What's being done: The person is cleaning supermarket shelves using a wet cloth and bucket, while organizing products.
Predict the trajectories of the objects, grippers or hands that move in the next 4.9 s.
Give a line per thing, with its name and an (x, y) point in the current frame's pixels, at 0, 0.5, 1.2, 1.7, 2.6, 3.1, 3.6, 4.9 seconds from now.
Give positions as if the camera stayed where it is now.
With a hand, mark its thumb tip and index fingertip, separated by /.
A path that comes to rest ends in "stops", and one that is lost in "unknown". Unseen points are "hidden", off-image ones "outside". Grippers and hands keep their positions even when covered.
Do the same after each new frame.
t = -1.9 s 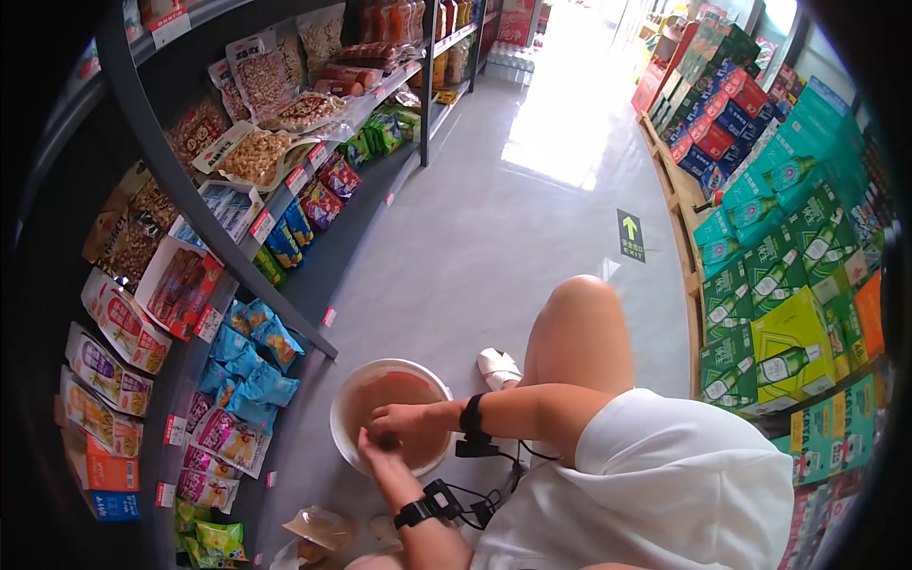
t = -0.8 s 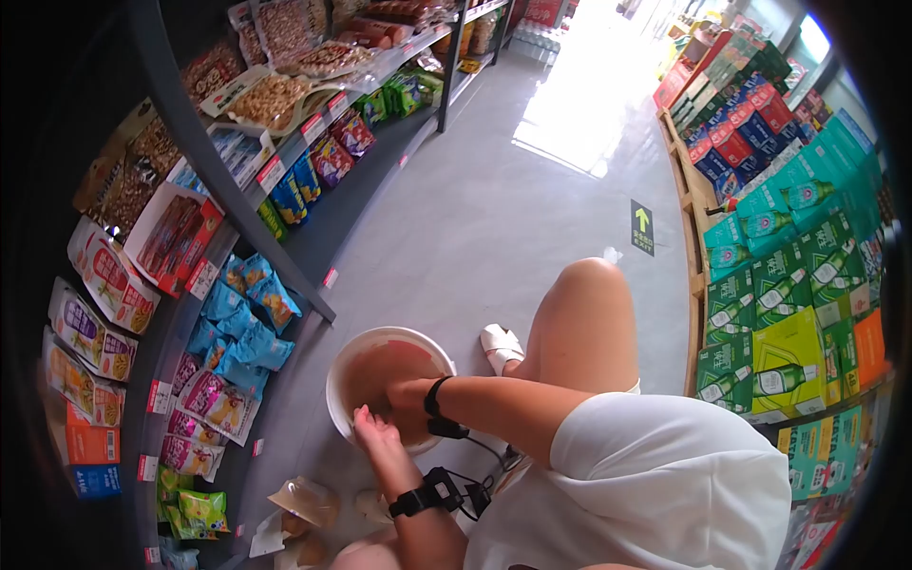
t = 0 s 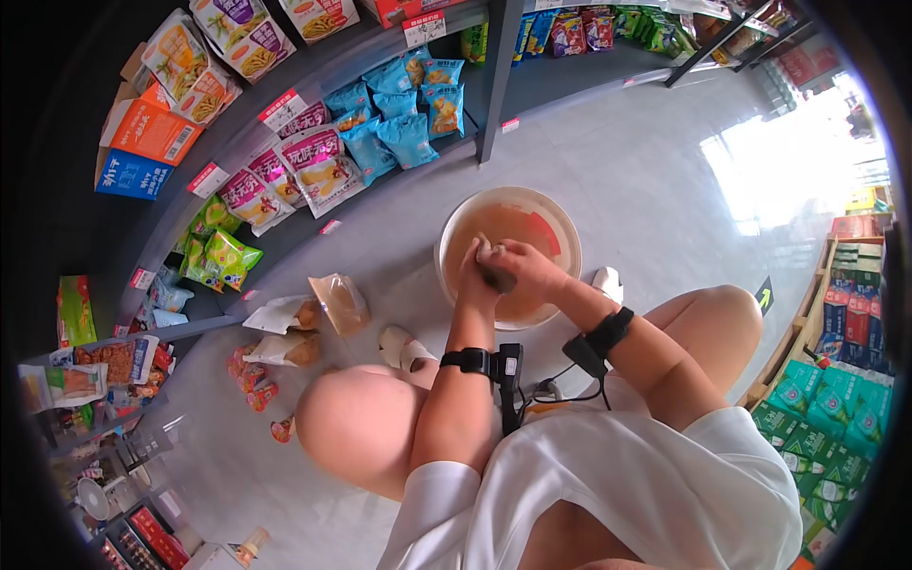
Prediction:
gray-brown cleaning cloth: (496, 272) (500, 255) (490, 266) (489, 255) (494, 271) hidden hidden (521, 329)
left hand: (475, 241)/(489, 239) (476, 251)/(467, 238) (468, 246)/(477, 242) (468, 246)/(493, 231) (470, 236)/(498, 229) (522, 245)/(528, 238) (506, 255)/(521, 248) (496, 341)/(490, 315)
right hand: (487, 253)/(484, 256) (508, 229)/(510, 231) (490, 250)/(485, 254) (486, 258)/(489, 236) (494, 272)/(495, 265) (495, 253)/(494, 252) (502, 263)/(506, 262) (553, 302)/(540, 287)

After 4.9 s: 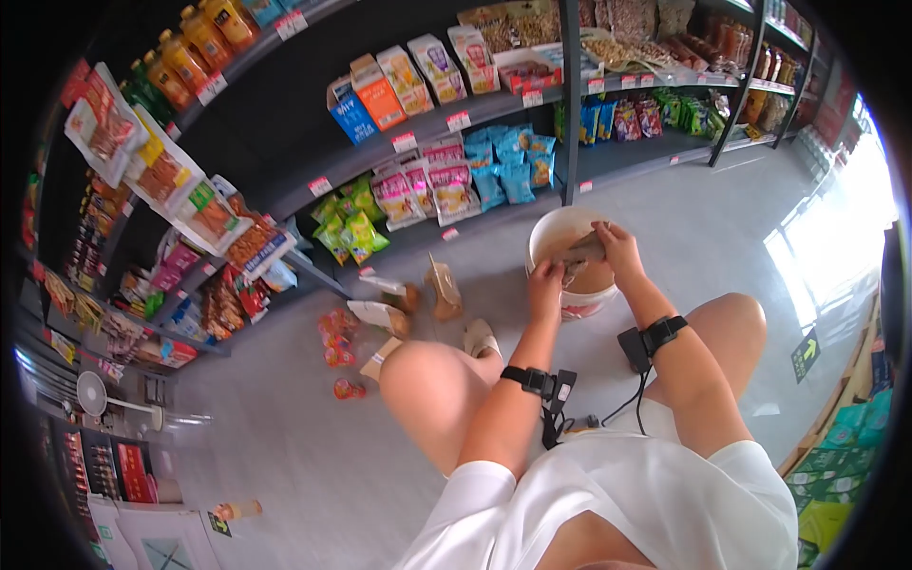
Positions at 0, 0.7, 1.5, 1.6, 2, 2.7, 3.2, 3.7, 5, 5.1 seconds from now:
gray-brown cleaning cloth: (579, 256) (551, 316) (405, 377) (397, 380) (348, 389) (315, 315) (300, 278) (310, 285) (301, 168) (287, 173)
left hand: (562, 265)/(559, 253) (528, 320)/(516, 297) (390, 363)/(377, 353) (383, 356)/(369, 350) (340, 356)/(353, 340) (272, 305)/(294, 286) (275, 324)/(281, 316) (284, 264)/(294, 255) (272, 244)/(275, 237) (275, 237)/(277, 231)
right hand: (595, 226)/(589, 225) (534, 284)/(522, 282) (406, 376)/(408, 361) (382, 380)/(388, 366) (335, 377)/(337, 377) (340, 295)/(341, 289) (296, 263)/(292, 266) (296, 272)/(296, 267) (285, 197)/(283, 192) (278, 198)/(273, 194)

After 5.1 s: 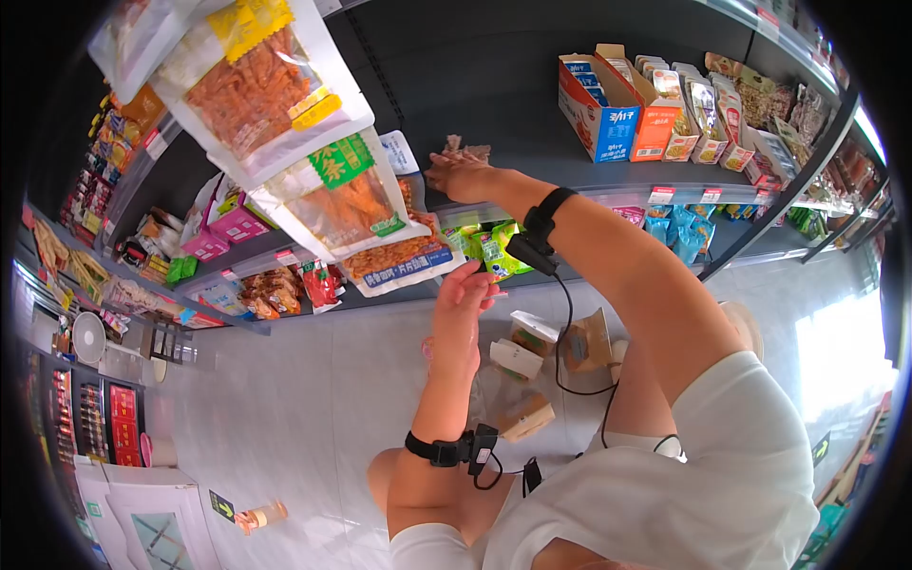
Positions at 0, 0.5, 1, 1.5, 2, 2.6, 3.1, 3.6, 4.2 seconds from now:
gray-brown cleaning cloth: (463, 152) (508, 131) (447, 107) (535, 114) (554, 162) (546, 126) (506, 150) (566, 162) (563, 153)
left hand: (483, 281)/(478, 264) (514, 238)/(507, 220) (504, 222)/(496, 203) (521, 241)/(516, 220) (532, 261)/(529, 240) (526, 272)/(524, 255) (534, 259)/(534, 246) (530, 290)/(527, 274) (560, 312)/(562, 294)
right hand: (441, 187)/(426, 175) (502, 158)/(491, 149) (437, 128)/(435, 127) (524, 128)/(522, 116) (556, 186)/(547, 185) (529, 140)/(527, 130) (503, 170)/(493, 168) (563, 186)/(552, 185) (540, 176)/(531, 160)

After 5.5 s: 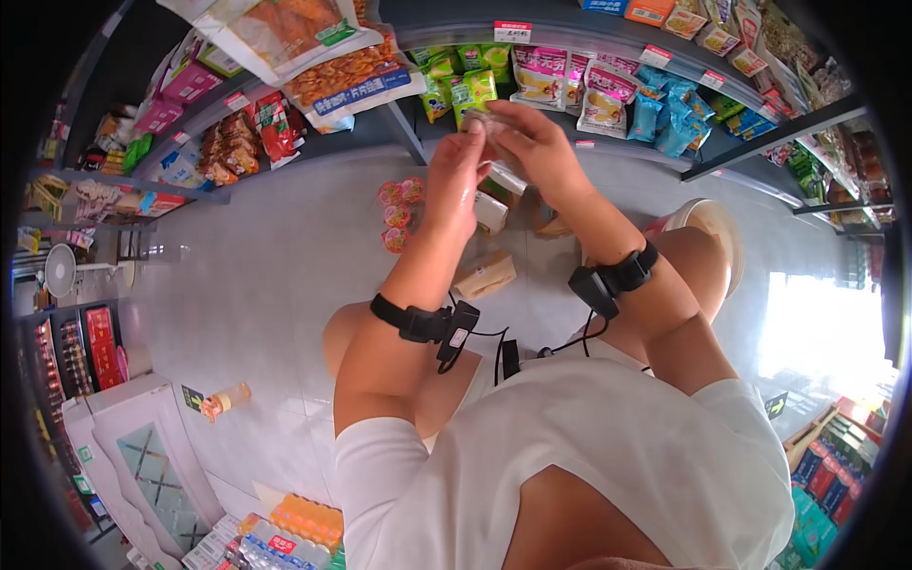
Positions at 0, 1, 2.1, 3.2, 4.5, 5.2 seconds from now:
gray-brown cleaning cloth: (484, 133) (469, 213) (482, 207) (526, 186) (484, 142) (483, 142)
kraft snack bag with blue label: (549, 221) (549, 221) (568, 199) (606, 95) outside outside
left hand: (471, 126)/(480, 134) (450, 160)/(458, 163) (490, 180)/(488, 166) (509, 130)/(519, 113) (478, 105)/(474, 91) (476, 107)/(475, 96)
right hand: (497, 123)/(486, 112) (475, 195)/(468, 186) (589, 187)/(584, 190) (658, 117)/(641, 86) outside outside

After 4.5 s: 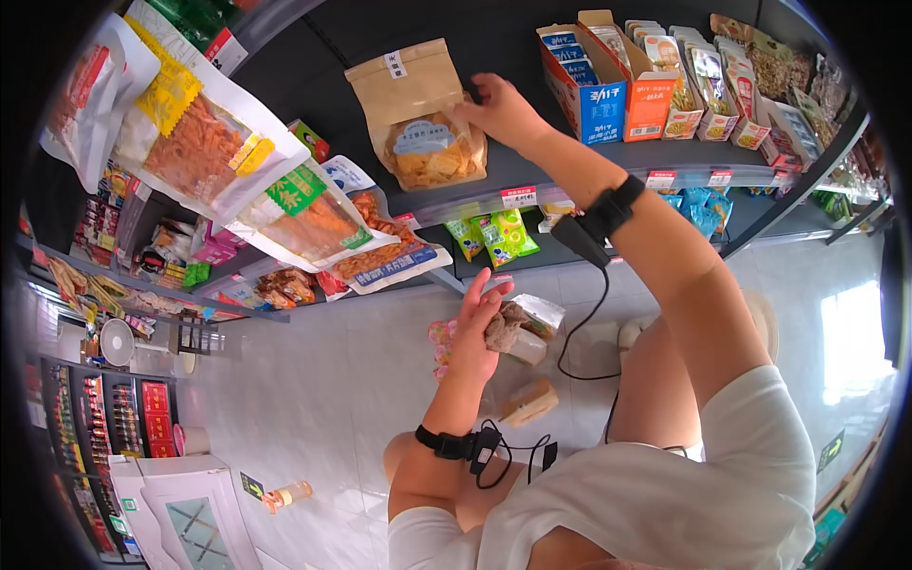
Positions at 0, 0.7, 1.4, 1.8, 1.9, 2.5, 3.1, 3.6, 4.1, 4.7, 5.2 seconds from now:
gray-brown cleaning cloth: (503, 328) (503, 325) (490, 323) (477, 318) (475, 317) (467, 319) (452, 365) (448, 374) (482, 397) (490, 402) (511, 413)
kraft snack bag with blue label: (419, 118) (399, 121) (347, 99) (344, 103) (345, 102) (370, 117) stops
kraft snack bag with tan label: (529, 403) (529, 403) (529, 403) (529, 403) (529, 403) (529, 403) (529, 403) (533, 408) (525, 340) (508, 293) (514, 309)
left hand: (493, 296)/(491, 273) (492, 296)/(493, 275) (478, 296)/(479, 277) (464, 291)/(466, 274) (461, 289)/(463, 273) (454, 294)/(451, 281) (435, 340)/(432, 329) (432, 348)/(429, 337) (488, 372)/(474, 347) (479, 372)/(482, 336) (491, 386)/(509, 354)
right hand: (447, 112)/(476, 82) (444, 128)/(451, 126) (374, 102)/(390, 96) (365, 105)/(377, 97) (367, 106)/(378, 98) (467, 237)/(462, 244) (543, 394)/(534, 384) (535, 406)/(540, 397) (549, 350)/(546, 341) (527, 358)/(523, 330) (568, 358)/(536, 314)

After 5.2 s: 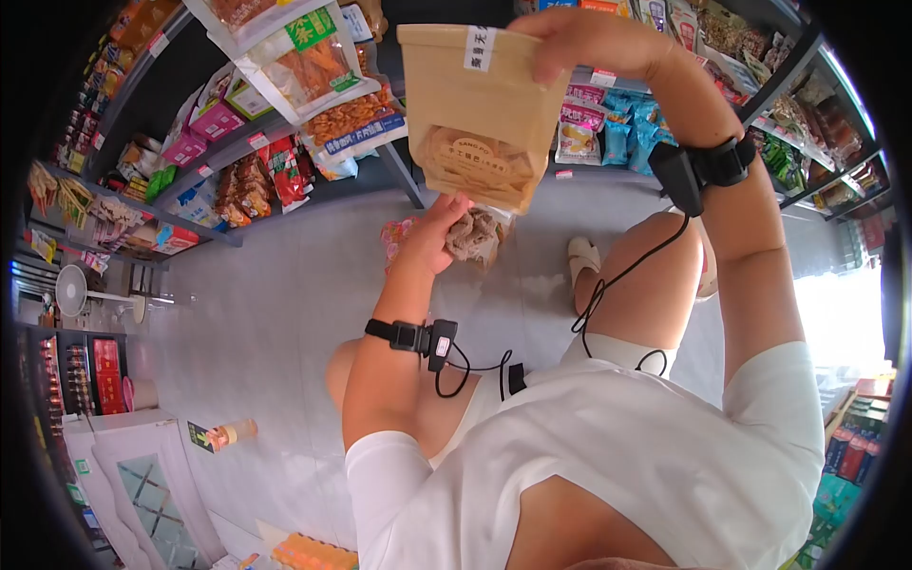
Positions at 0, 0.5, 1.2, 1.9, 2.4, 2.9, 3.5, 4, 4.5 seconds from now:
gray-brown cleaning cloth: (472, 235) (442, 222) (448, 217) (468, 197) (470, 190) (475, 196) (470, 192) (466, 185) (454, 186)
kraft snack bag with tan label: (479, 117) (427, 123) (421, 108) (433, 103) (443, 95) (455, 103) (462, 88) outside (375, 4)
left hand: (455, 192)/(469, 181) (407, 184)/(432, 170) (425, 179)/(442, 181) (441, 161)/(454, 163) (446, 153)/(458, 157) (460, 153)/(458, 155) (470, 148)/(465, 144) (465, 146)/(456, 132) (451, 155)/(445, 149)
right hand: (529, 64)/(503, 57) (504, 35)/(469, 29) (491, 135)/(485, 98) (510, 116)/(507, 98) (510, 90)/(507, 87) (502, 80)/(501, 94) (522, 61)/(513, 71) outside outside

